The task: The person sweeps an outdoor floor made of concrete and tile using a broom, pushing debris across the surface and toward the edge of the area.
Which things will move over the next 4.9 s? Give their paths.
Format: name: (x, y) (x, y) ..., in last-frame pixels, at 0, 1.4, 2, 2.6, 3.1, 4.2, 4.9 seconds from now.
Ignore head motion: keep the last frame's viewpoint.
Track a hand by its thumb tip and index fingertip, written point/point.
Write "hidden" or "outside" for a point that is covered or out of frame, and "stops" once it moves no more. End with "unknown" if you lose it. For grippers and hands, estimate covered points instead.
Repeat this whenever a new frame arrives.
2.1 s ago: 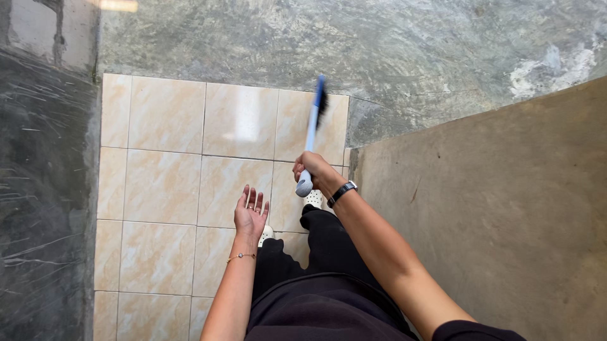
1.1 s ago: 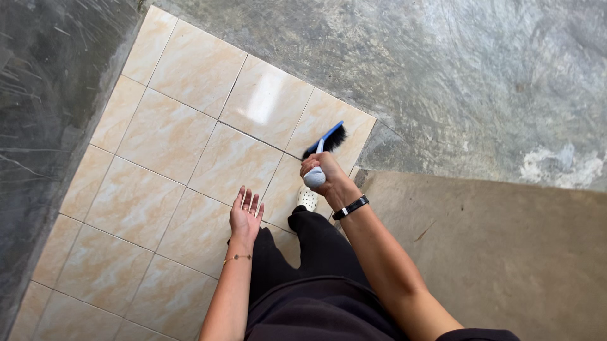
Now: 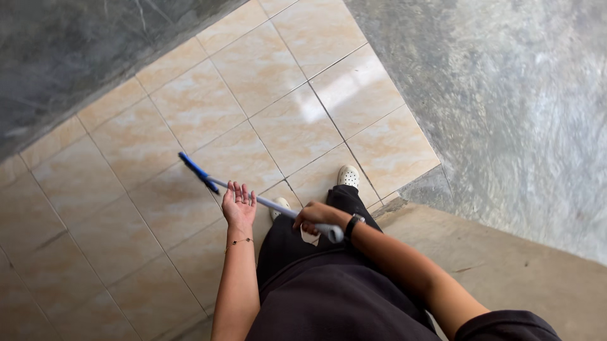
blue broom with black bristles: (263, 201) (388, 131) (439, 156) (432, 108) (290, 164) (434, 66) (302, 51)
left hand: (228, 189)/(230, 182) (323, 159)/(325, 154) (290, 166)/(292, 160) (291, 165)/(294, 158) (289, 172)/(289, 167) (319, 137)/(326, 129) (245, 54)/(256, 47)
right hand: (297, 222)/(299, 224) (420, 180)/(419, 183) (500, 180)/(495, 184) (416, 168)/(418, 170) (344, 180)/(342, 183) (447, 121)/(447, 126) (348, 55)/(346, 61)

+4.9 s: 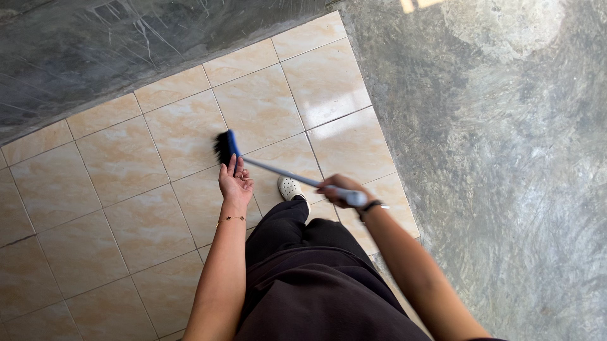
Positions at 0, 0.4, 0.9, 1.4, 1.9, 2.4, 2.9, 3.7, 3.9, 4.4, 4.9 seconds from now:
blue broom with black bristles: (280, 171) (414, 142) (398, 99) (257, 131) (393, 73) (448, 53) (286, 89) outside outside outside outside
left hand: (222, 164)/(235, 157) (252, 137)/(265, 133) (258, 129)/(270, 123) (243, 153)/(251, 143) (261, 148)/(267, 141) (295, 117)/(301, 113) (271, 114)/(276, 109) outside outside outside outside
right hand: (324, 185)/(321, 190) (460, 173)/(453, 178) (414, 166)/(413, 169) (294, 142)/(293, 148) (439, 97)/(431, 102) (444, 112)/(443, 119) (336, 105)/(331, 113) (426, 2)/(417, 8) outside/(411, 0) outside outside

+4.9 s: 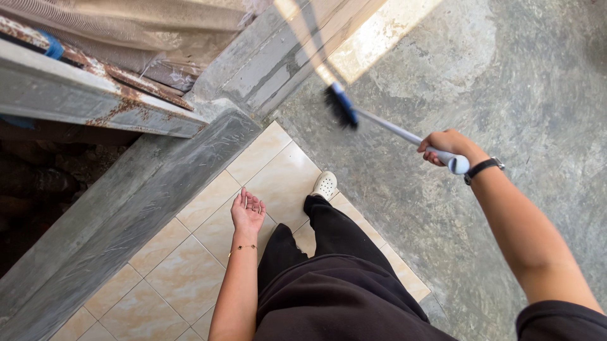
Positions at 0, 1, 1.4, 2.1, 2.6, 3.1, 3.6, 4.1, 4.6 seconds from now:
blue broom with black bristles: (391, 127) (391, 99) (388, 65) (304, 205) (370, 97) (381, 194) (394, 123) (413, 208) (462, 74)
left hand: (239, 195)/(243, 188) (280, 141)/(285, 138) (281, 103)/(288, 101) (330, 82)/(334, 87) (312, 94)/(316, 98) (280, 150)/(274, 149) (317, 119)/(317, 122) (369, 121)/(369, 127) (413, 26)/(411, 37)
right hand: (422, 148)/(421, 152) (424, 114)/(419, 118) (387, 111)/(384, 117) (269, 277)/(281, 270) (333, 143)/(343, 142) (339, 212)/(333, 218) (371, 155)/(362, 151) (385, 231)/(366, 231) (420, 60)/(422, 59)

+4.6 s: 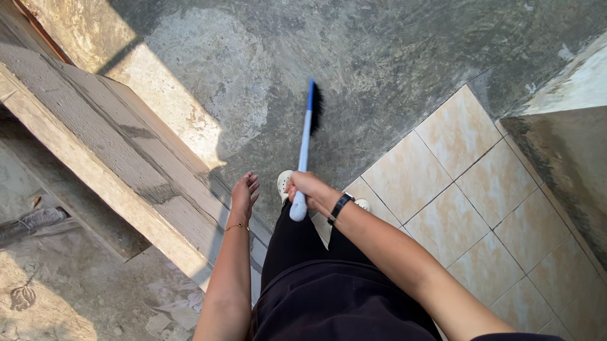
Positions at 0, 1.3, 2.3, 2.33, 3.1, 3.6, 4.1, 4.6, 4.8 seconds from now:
blue broom with black bristles: (305, 142) (287, 115) (356, 61) (347, 49) (465, 80) outside outside outside outside
left hand: (246, 177)/(252, 172) (245, 153)/(252, 146) (311, 133)/(312, 128) (309, 136)/(310, 130) (327, 38)/(333, 35) (270, 34)/(273, 30) (235, 31)/(237, 24) outside outside
right hand: (290, 186)/(290, 186) (300, 171)/(310, 171) (361, 106)/(370, 99) (361, 100)/(368, 93) (444, 119)/(443, 119) (332, 35)/(336, 28) outside outside outside

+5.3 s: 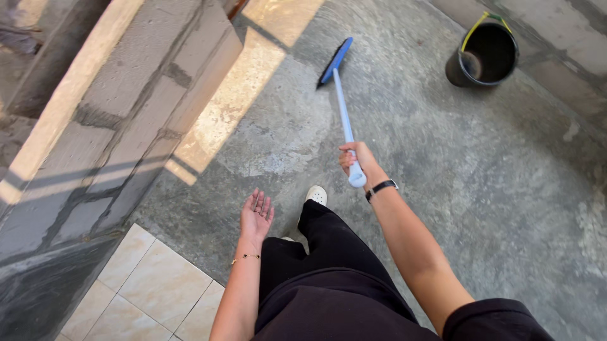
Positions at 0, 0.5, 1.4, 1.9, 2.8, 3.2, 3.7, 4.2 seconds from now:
blue broom with black bristles: (343, 109) (266, 250) (360, 164) (372, 47) (412, 60) (401, 29) (330, 150) (315, 111)
left hand: (253, 199)/(259, 192) (254, 242)/(269, 237) (313, 239)/(315, 233) (331, 190)/(332, 183) (337, 181)/(337, 175) (335, 170)/(336, 164) (302, 177)/(301, 170) (278, 173)/(278, 166)
right hand: (342, 147)/(353, 152) (327, 287)/(329, 277) (399, 153)/(399, 161) (394, 77)/(398, 79) (452, 29)/(455, 40) (420, 75)/(427, 76) (361, 141)/(365, 145) (347, 106)/(350, 111)

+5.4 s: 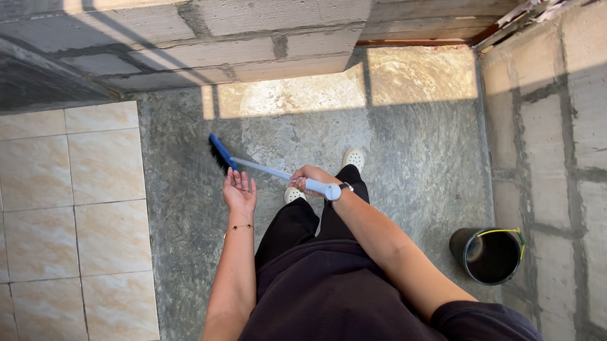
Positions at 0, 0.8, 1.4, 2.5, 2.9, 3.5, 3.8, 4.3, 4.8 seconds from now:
blue broom with black bristles: (267, 170) (395, 124) (350, 110) (501, 77) (532, 41) (570, 88) (558, 57) outside outside
left hand: (227, 178)/(230, 170) (284, 125)/(287, 119) (278, 131)/(280, 124) (370, 51)/(374, 48) outside outside outside outside outside
right hand: (292, 176)/(290, 182) (414, 158)/(411, 163) (376, 117)/(372, 123) (528, 90)/(520, 100) (527, 49)/(523, 58) (535, 86)/(520, 89) (533, 52)/(526, 52) outside outside

